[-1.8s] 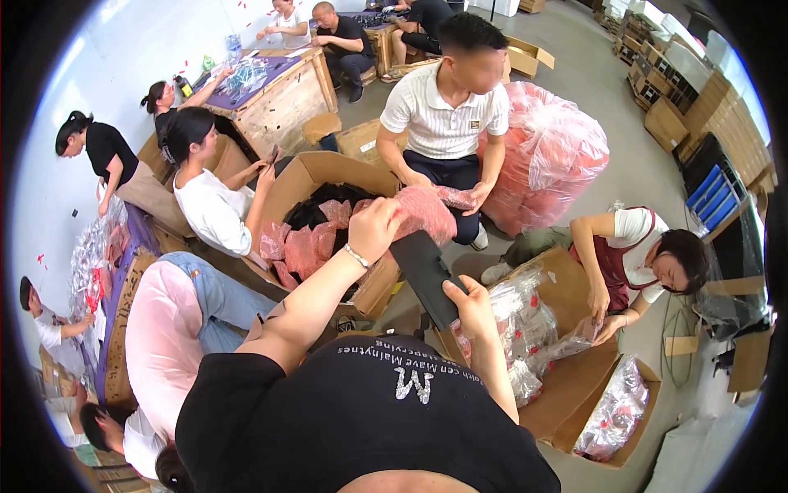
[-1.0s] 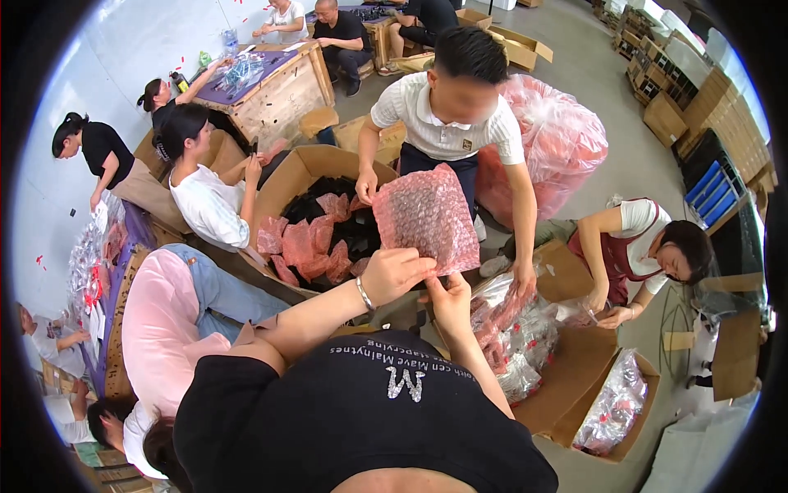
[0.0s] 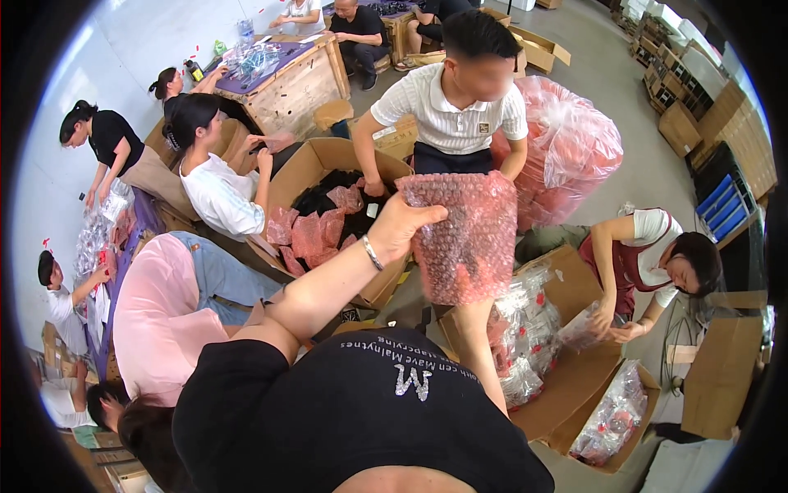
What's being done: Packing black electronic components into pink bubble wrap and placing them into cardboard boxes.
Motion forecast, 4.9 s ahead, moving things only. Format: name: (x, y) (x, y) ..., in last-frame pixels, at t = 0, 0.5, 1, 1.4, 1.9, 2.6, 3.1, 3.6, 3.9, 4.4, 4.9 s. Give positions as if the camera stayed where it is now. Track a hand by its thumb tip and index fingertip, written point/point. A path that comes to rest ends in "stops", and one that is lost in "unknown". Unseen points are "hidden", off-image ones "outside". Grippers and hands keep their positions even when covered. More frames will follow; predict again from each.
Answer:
black flat component: (458, 228) (411, 227) (422, 238) (448, 270) (509, 325) hidden hidden hidden hidden hidden hidden
pink bubble wrap bag: (463, 235) (434, 231) (444, 244) (448, 270) (509, 325) hidden hidden hidden hidden hidden hidden
black flat component: hidden hidden hidden hidden hidden hidden hidden (387, 249) (369, 211) (395, 245) (422, 248)
pink bubble wrap bag: hidden hidden hidden hidden hidden (344, 245) (346, 240) (327, 227) (316, 209) (359, 189) (420, 193)
left hand: (445, 210)/(447, 189) (430, 245)/(433, 226) (434, 255)/(438, 237) (451, 278)/(456, 268) (436, 304)/(428, 293) (353, 267)/(360, 256) (357, 262)/(362, 242) (314, 229)/(314, 225) (302, 210)/(301, 202) (349, 200)/(353, 188) (408, 212)/(420, 193)
right hand: (461, 266)/(472, 251) (474, 273)/(465, 266) (527, 264)/(533, 260) (463, 262)/(459, 248) (504, 331)/(511, 328) (439, 260)/(440, 257) (405, 242)/(404, 253) (386, 256)/(383, 252) (376, 228)/(368, 232) (412, 253)/(407, 256) (439, 259)/(437, 254)

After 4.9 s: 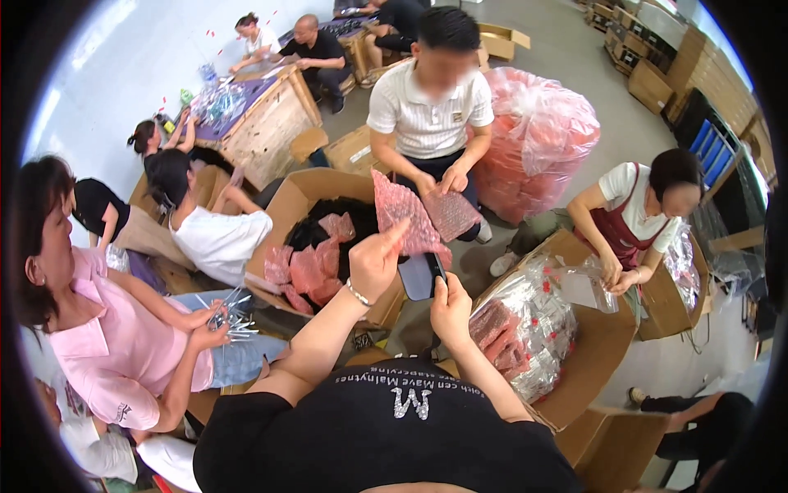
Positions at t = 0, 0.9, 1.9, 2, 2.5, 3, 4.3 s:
black flat component: (420, 270) (456, 236) (474, 268) (478, 252) (464, 250) (457, 264) hidden
pink bubble wrap bag: (408, 219) (447, 239) (471, 284) (471, 277) (460, 269) (446, 284) hidden
left hand: (399, 241)/(407, 220) (424, 261)/(425, 250) (446, 245)/(450, 234) (442, 232)/(442, 221) (431, 229)/(429, 222) (413, 272)/(424, 260) (317, 324)/(318, 323)
right hand: (439, 278)/(435, 273) (484, 285)/(494, 269) (529, 283)/(539, 267) (514, 288)/(511, 277) (538, 256)/(515, 242) (483, 291)/(481, 279) (507, 309)/(520, 306)

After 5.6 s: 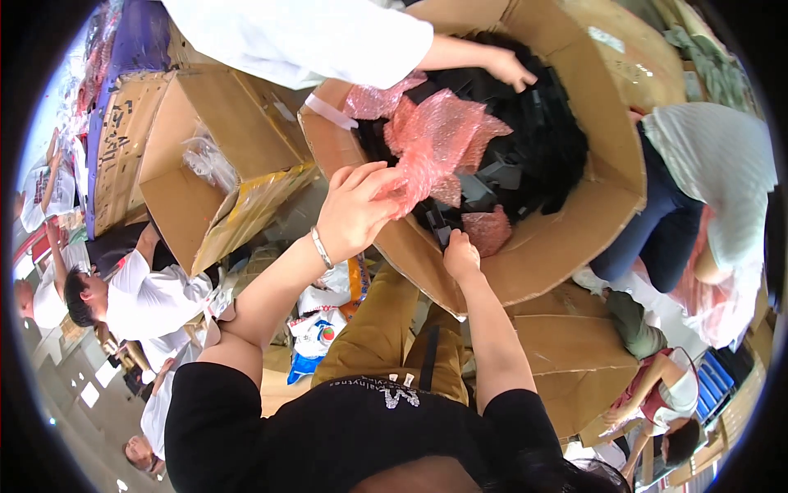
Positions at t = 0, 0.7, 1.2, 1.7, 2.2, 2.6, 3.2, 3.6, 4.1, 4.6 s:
black flat component: (440, 227) (547, 467) (546, 484) (584, 480) outside outside (559, 470) (580, 423) (551, 403) hidden
pink bubble wrap bag: (431, 150) (579, 459) outside (613, 476) outside outside (555, 472) (569, 427) (551, 404) hidden
left hand: (389, 217)/(395, 207) (564, 459)/(588, 459) outside outside outside outside (541, 476)/(551, 461) (556, 432)/(563, 421) (523, 420)/(525, 407) (395, 291)/(397, 289)
right hand: (451, 248)/(456, 239) (553, 471)/(557, 474) (556, 485)/(550, 482) (576, 470)/(582, 459) (548, 492)/(567, 490) (559, 487)/(574, 472) (545, 480)/(551, 470) (555, 459)/(566, 453) (548, 407)/(554, 400) (514, 341)/(519, 348)

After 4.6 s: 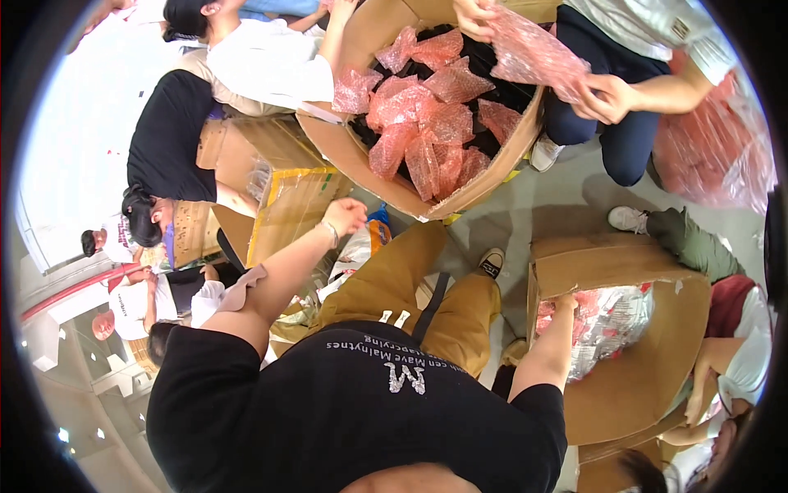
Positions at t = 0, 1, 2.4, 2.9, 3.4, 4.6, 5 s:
black flat component: hidden hidden (428, 203) (477, 201) (531, 199) (339, 185) (269, 195)
pink bubble wrap bag: hidden (394, 157) (406, 121) (438, 188) (493, 186) (341, 205) (284, 232)
left hand: (362, 209)/(364, 209) (379, 158)/(379, 155) (393, 180)/(398, 122) (410, 244)/(376, 206) (432, 316)/(438, 317) (256, 236)/(264, 197) (235, 224)/(242, 181)
right hand: (549, 305)/(560, 314) (469, 184)/(475, 183) (445, 223)/(492, 169) (500, 243)/(517, 233) (570, 244)/(569, 257) (397, 99)/(393, 60) (475, 185)/(535, 53)

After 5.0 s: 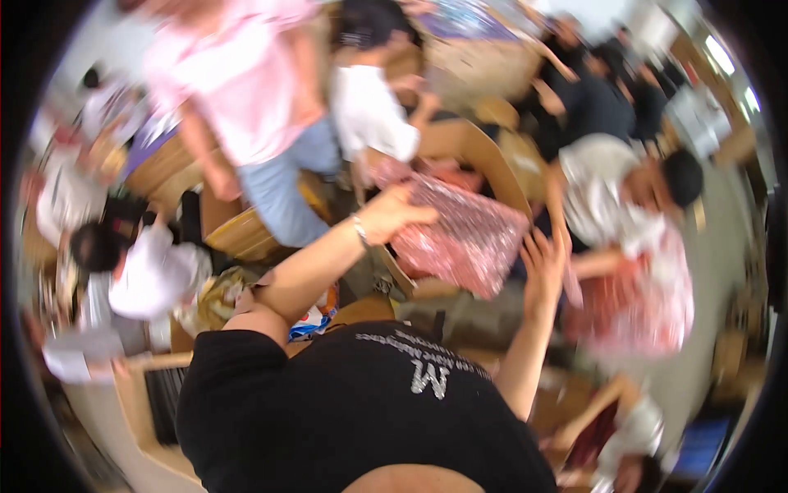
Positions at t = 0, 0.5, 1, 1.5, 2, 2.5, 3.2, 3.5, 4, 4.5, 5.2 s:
black flat component: (468, 217) (519, 293) (511, 393) hidden hidden hidden hidden hidden hidden hidden hidden
pink bubble wrap bag: (458, 234) (505, 303) (511, 393) hidden hidden hidden hidden hidden hidden hidden hidden
black flat component: hidden hidden hidden hidden hidden (497, 216) (512, 280) (534, 364) (541, 406) (549, 399) (562, 352)
pink bubble wrap bag: hidden hidden hidden hidden (444, 242) (418, 232) (447, 228) (516, 253) (545, 281) (587, 343) (586, 334)
left hand: (436, 214)/(445, 200) (496, 273)/(510, 265) (475, 302)/(488, 301) (400, 252)/(400, 253) (430, 242)/(428, 242) (400, 217)/(399, 214) (439, 207)/(445, 203) (503, 217)/(509, 215) (561, 257)/(573, 256) (556, 371)/(583, 354) (557, 380)/(571, 380)
right hand: (541, 251)/(557, 227) (524, 326)/(530, 314) (504, 413)/(521, 416) (488, 389)/(496, 395) (472, 227)/(476, 224) (500, 220)/(501, 220) (521, 300)/(526, 299) (547, 410)/(551, 415) (544, 425)/(549, 427) (554, 422)/(559, 423) (552, 397)/(557, 400)

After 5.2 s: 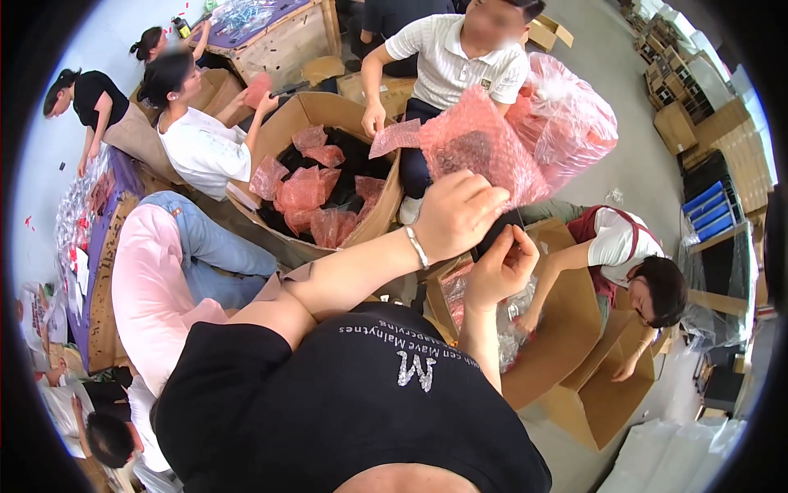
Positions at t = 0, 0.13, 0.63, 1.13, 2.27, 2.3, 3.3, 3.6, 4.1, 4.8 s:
black flat component: (480, 185) (497, 182) (500, 173) (471, 166) (455, 251) (455, 256) hidden hidden hidden hidden
pink bubble wrap bag: (480, 148) (494, 171) (495, 170) (488, 166) (455, 251) (455, 256) hidden hidden hidden hidden
black flat component: hidden hidden hidden hidden hidden hidden hidden hidden (365, 208) (353, 168)
pink bubble wrap bag: hidden hidden hidden hidden hidden hidden (307, 183) (300, 190) (291, 188) (289, 157)
left hand: (493, 209)/(503, 197) (499, 238)/(506, 230) (481, 240)/(482, 222) (478, 202)/(487, 170) (451, 257)/(454, 256) (448, 258)/(449, 260) (321, 202)/(301, 197) (305, 201)/(302, 196) (280, 205)/(280, 199) (277, 167)/(276, 157)
right hand: (508, 230)/(515, 230) (519, 227)/(524, 226) (506, 218)/(522, 207) (485, 218)/(496, 218) (461, 255)/(468, 242) (459, 258)/(466, 246) (486, 278)/(495, 286) (354, 189)/(354, 185) (360, 213)/(360, 217) (363, 160)/(361, 153)

